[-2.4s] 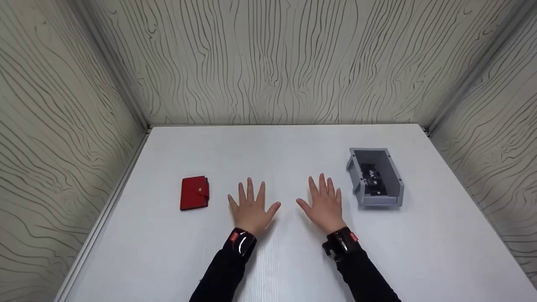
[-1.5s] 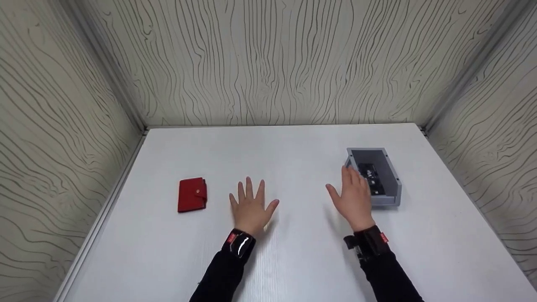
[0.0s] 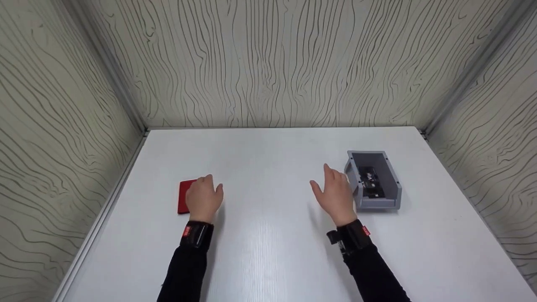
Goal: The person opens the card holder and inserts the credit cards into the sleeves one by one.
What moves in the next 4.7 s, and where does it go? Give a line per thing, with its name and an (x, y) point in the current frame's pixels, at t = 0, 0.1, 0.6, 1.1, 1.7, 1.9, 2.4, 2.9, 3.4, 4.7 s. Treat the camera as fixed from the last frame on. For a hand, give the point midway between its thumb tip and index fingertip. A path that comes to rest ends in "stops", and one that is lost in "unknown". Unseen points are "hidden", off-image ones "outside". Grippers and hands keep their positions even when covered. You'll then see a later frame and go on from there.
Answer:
red card holder: (186, 195) (186, 195) (194, 193) (194, 194) (194, 195) (194, 195) (193, 194) (196, 193) (217, 192) (277, 197)
left hand: (223, 190) (219, 192) (201, 199) (195, 205) (195, 205) (194, 206) (192, 203) (194, 199) (215, 196) (274, 202)
right hand: (325, 181) (319, 182) (294, 192) (286, 197) (284, 200) (282, 200) (281, 201) (282, 201) (281, 202) (293, 202)

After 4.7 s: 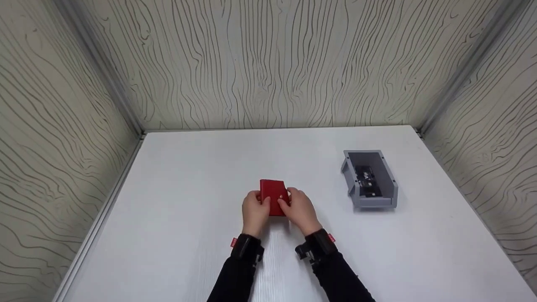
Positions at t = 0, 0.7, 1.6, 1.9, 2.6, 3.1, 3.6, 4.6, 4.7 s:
red card holder: (274, 197) (281, 205) stops
left hand: (272, 203) (279, 213) stops
right hand: (290, 202) (297, 209) (298, 209) (296, 212) (296, 213) (298, 213) stops

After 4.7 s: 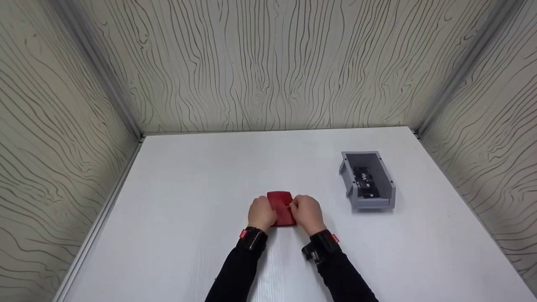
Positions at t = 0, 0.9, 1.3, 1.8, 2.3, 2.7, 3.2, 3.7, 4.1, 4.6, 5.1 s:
left hand: (278, 216) (276, 216) (276, 217) (277, 217) (277, 217) (276, 216) (282, 210) (293, 217) (297, 221) (294, 218) (293, 216)
right hand: (299, 213) (305, 211) (309, 211) stops

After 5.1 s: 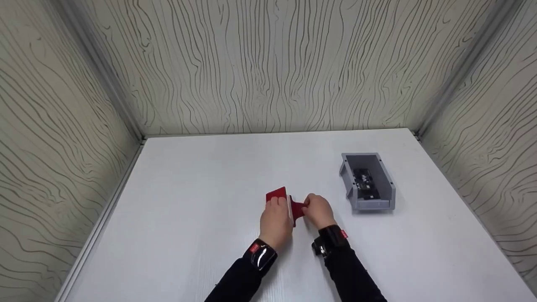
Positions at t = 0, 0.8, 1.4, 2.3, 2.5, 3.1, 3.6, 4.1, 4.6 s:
red card holder: (281, 206) (281, 210) (275, 211) (270, 211) stops
left hand: (293, 218) (277, 212) (263, 212) (251, 217) stops
right hand: (312, 215) (312, 215) (312, 215) (312, 215) (312, 215) (312, 214) (310, 212) (299, 205) (292, 206)

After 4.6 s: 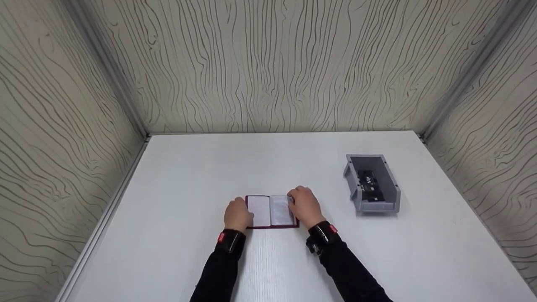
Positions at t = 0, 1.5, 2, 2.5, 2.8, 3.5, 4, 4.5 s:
right hand: (295, 206) (292, 212) (287, 215) (279, 217) stops

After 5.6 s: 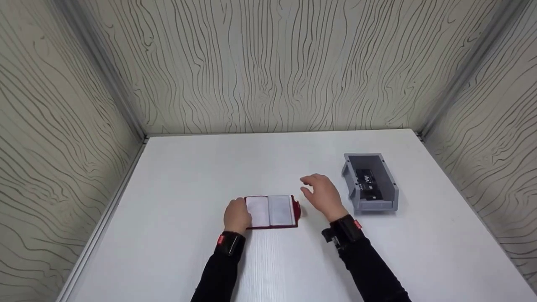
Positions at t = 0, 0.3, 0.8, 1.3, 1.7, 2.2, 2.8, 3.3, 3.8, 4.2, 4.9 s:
black credit card: (369, 187) (369, 187) (369, 187) (369, 187) (365, 179) (364, 179) (366, 178) (365, 179) (364, 178) (365, 177) (363, 172)
right hand: (308, 192) (334, 181) (370, 177) (374, 184) (372, 188) (371, 191) (372, 190) (368, 188) (369, 188) (370, 186) (370, 182)

